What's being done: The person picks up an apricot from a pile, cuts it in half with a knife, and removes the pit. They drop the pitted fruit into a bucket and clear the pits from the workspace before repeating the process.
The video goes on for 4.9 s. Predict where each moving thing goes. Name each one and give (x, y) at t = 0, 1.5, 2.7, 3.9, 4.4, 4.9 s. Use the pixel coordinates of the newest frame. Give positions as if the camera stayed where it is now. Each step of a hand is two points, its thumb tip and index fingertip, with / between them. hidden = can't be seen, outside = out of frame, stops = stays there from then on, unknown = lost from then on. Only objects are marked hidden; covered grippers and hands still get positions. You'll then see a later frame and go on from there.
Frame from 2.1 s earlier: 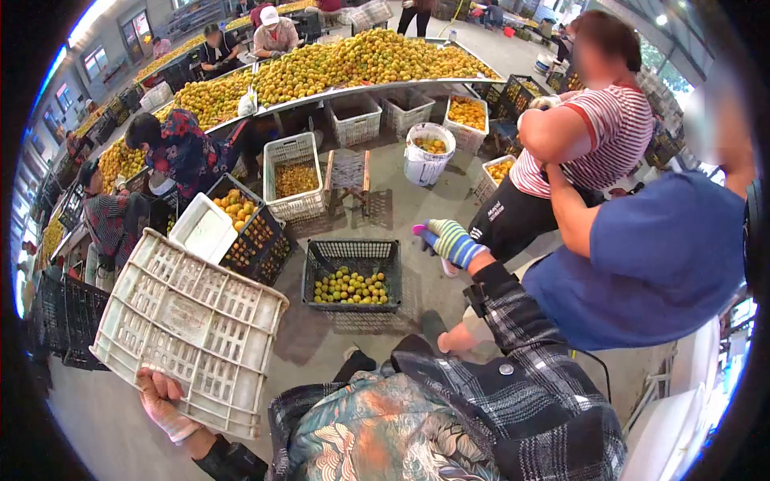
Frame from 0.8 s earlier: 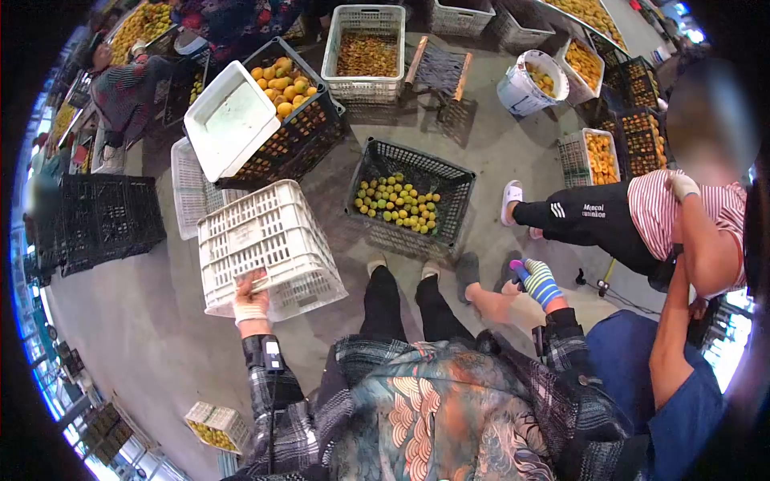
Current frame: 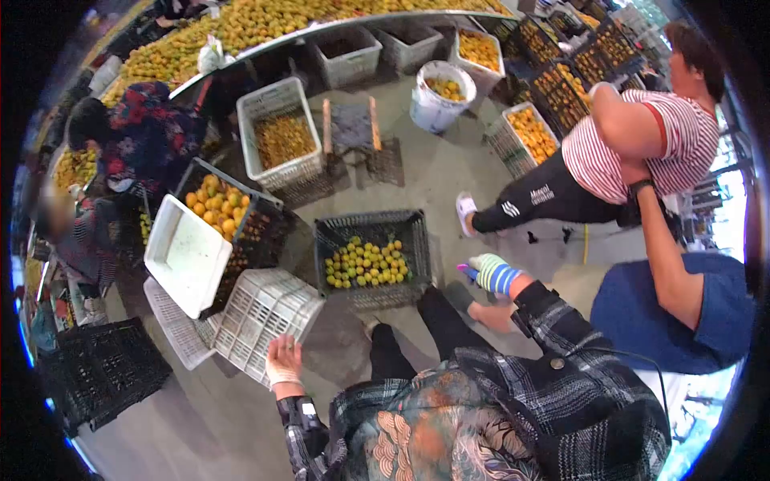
empty white plastic crate: (267, 320) (274, 290) stops
small purple object: (463, 268) (455, 101) (502, 64) outside outside outside
left hand: (269, 343)/(275, 340) (403, 227)/(394, 227) (411, 52)/(401, 61) outside outside outside
right hand: (467, 272)/(470, 269) (455, 99)/(460, 101) (500, 61)/(505, 65) outside outside outside

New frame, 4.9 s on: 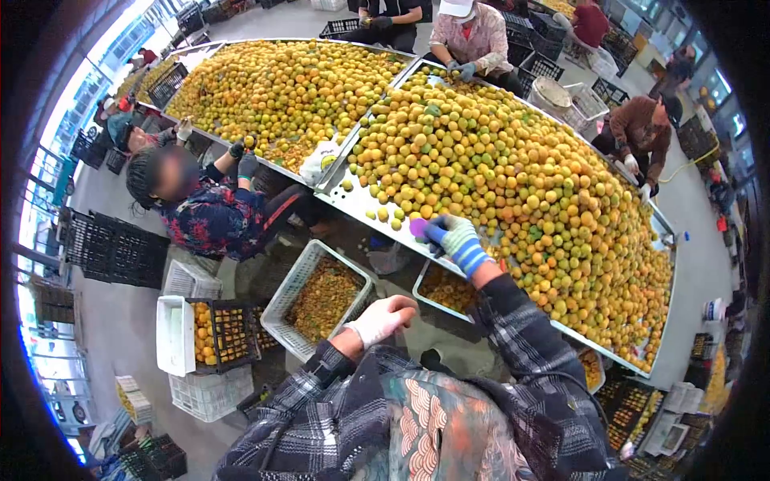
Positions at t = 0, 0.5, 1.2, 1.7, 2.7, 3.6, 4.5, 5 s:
small purple object: (419, 227) (283, 158) (276, 146) (270, 158) hidden hidden hidden hidden
wooden folding stool: hidden hidden hidden hidden hidden (365, 363) (400, 365) (425, 336)
left hand: (412, 312)/(414, 307) (274, 248)/(280, 248) (266, 243)/(273, 245) (274, 235)/(280, 237) (422, 257)/(419, 262) (387, 377)/(385, 378) (405, 348)/(405, 349) (429, 339)/(432, 336)
right hand: (424, 225)/(425, 229) (286, 156)/(289, 161) (280, 144)/(280, 148) (263, 155)/(273, 158) (516, 294)/(512, 297) (469, 322)/(463, 324) (486, 294)/(484, 294) (465, 293)/(469, 293)

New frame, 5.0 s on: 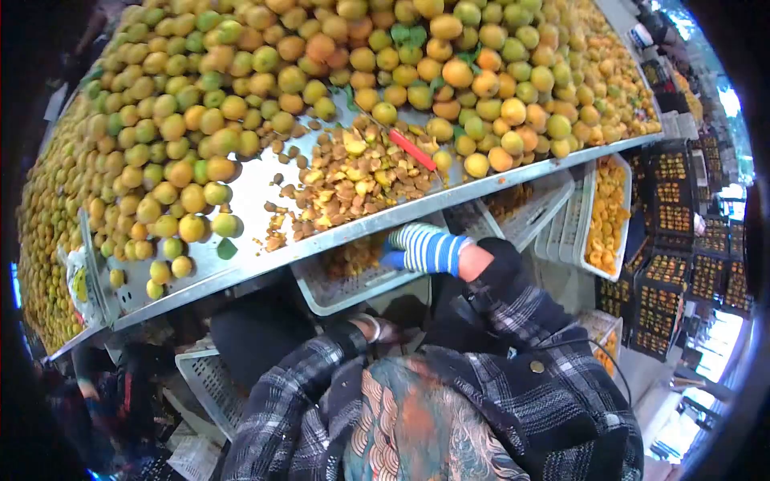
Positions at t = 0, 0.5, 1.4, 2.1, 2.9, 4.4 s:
red-handled knife: (407, 146) (407, 146) (400, 133) (370, 134) (362, 145) (366, 151)
yellow-green apricot: hidden hidden (232, 136) (349, 149) (339, 140) (349, 141)
left hand: (406, 345)/(405, 330) (334, 332)/(338, 312) (254, 135)/(222, 133) (327, 150)/(346, 122) (337, 144)/(338, 116) (338, 133)/(351, 116)
right hand: (385, 266)/(393, 254) (399, 323)/(408, 316) (409, 145)/(422, 137) (374, 150)/(381, 141) (371, 136)/(367, 169) (368, 168)/(378, 158)

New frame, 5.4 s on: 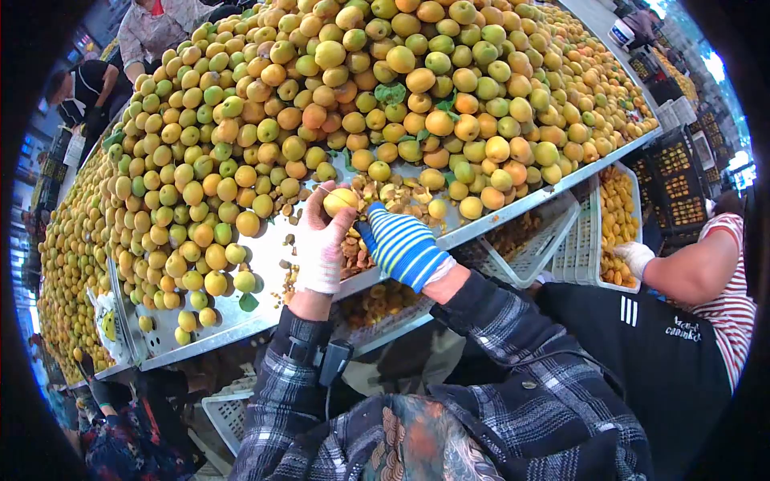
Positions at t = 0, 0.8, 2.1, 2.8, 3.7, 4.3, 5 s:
red-handled knife: (363, 214) hidden (427, 154) (414, 163) (449, 138) (387, 159) (375, 165)
yellow-green apricot: (340, 203) (334, 209) (362, 245) (365, 237) (342, 232) (396, 328) hidden
left hand: (348, 206)/(331, 183) (327, 210)/(335, 196) (326, 208)/(370, 229) (336, 211)/(366, 215) (322, 202)/(345, 209) (415, 319)/(414, 319) (420, 327)/(420, 304)
right hand: (359, 225)/(374, 220) (361, 233)/(362, 196) (402, 146)/(405, 176) (392, 149)/(387, 178) (424, 128)/(432, 149) (380, 174)/(396, 160) (379, 178)/(379, 164)

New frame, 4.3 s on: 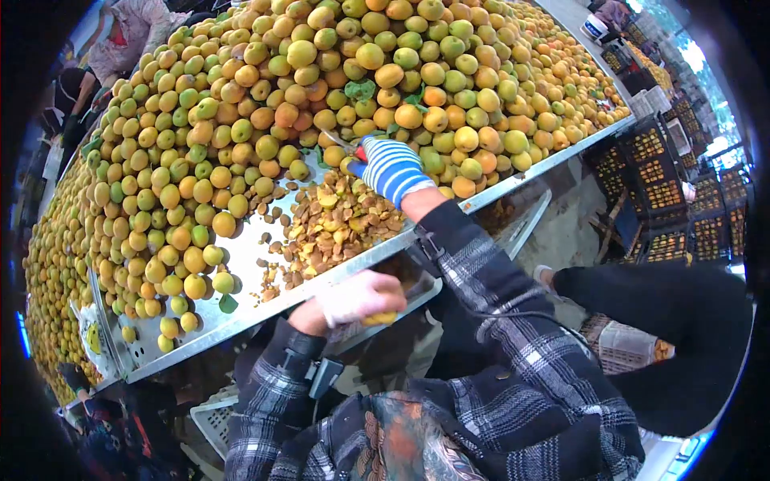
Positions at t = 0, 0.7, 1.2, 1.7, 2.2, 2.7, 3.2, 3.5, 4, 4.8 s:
red-handled knife: (360, 152) (348, 159) (335, 166) (333, 189) (333, 191) (331, 191) (329, 201) (330, 204) (336, 205) (339, 207)
yellow apricot: (349, 165) (345, 168) (315, 178) (308, 203) (312, 206) (309, 205) (301, 191) (305, 192) (313, 189) (313, 193)
left hand: (399, 304)/(397, 306) (404, 313)/(401, 292) (293, 194)/(317, 189) (287, 207)/(307, 177) (309, 213)/(315, 186) (315, 212)/(308, 184) (280, 192)/(300, 172) (286, 190)/(300, 167) (292, 187)/(328, 176) (320, 191)/(315, 174)
right hand: (354, 166)/(368, 153) (352, 172)/(351, 158) (319, 193)/(324, 161) (333, 201)/(331, 205) (327, 207)/(340, 204) (328, 193)/(335, 222) (329, 214)/(324, 211) (327, 217)/(341, 219) (330, 215)/(344, 208) (334, 219)/(348, 211)

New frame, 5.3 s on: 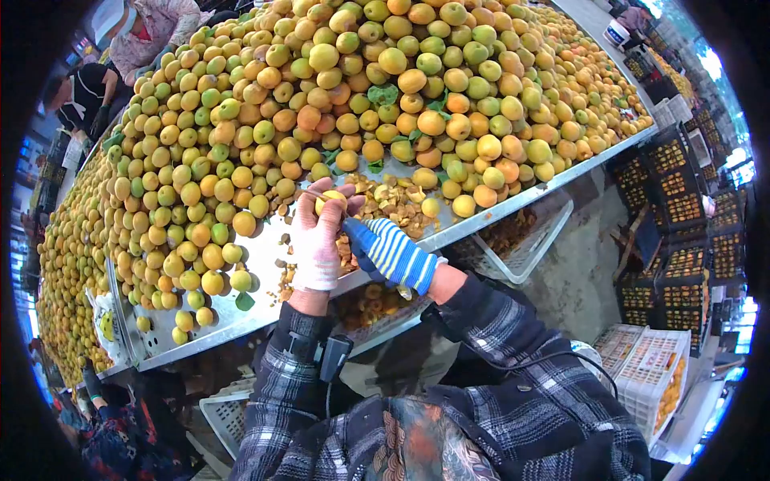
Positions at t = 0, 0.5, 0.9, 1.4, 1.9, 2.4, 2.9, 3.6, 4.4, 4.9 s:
red-handled knife: (345, 214) (366, 204) (399, 162) (367, 199) (445, 151) (445, 154) (439, 165) (406, 152) (357, 149) (339, 167)
yellow apricot: (331, 202) (354, 210) (343, 218) (332, 209) (377, 228) (381, 223) (382, 225) (363, 239) hidden hidden
yellow-orange apricot: (346, 161) (346, 161) (346, 161) (346, 161) (346, 161) (346, 161) (346, 161) (346, 161) (345, 162) (333, 179)
left hand: (335, 198)/(333, 184) (336, 206)/(344, 188) (331, 213)/(337, 182) (325, 205)/(327, 188) (393, 230)/(386, 209) (395, 226)/(386, 202) (391, 227)/(391, 202) (355, 204)/(375, 227) (369, 242)/(377, 241) (301, 196)/(316, 200)
right hand: (345, 240)/(340, 233) (345, 229)/(359, 193) (373, 177)/(372, 179) (349, 200)/(365, 196) (416, 142)/(410, 162) (431, 140)/(427, 172) (422, 150)/(421, 177) (379, 154)/(394, 157) (352, 167)/(363, 147) (332, 194)/(346, 170)

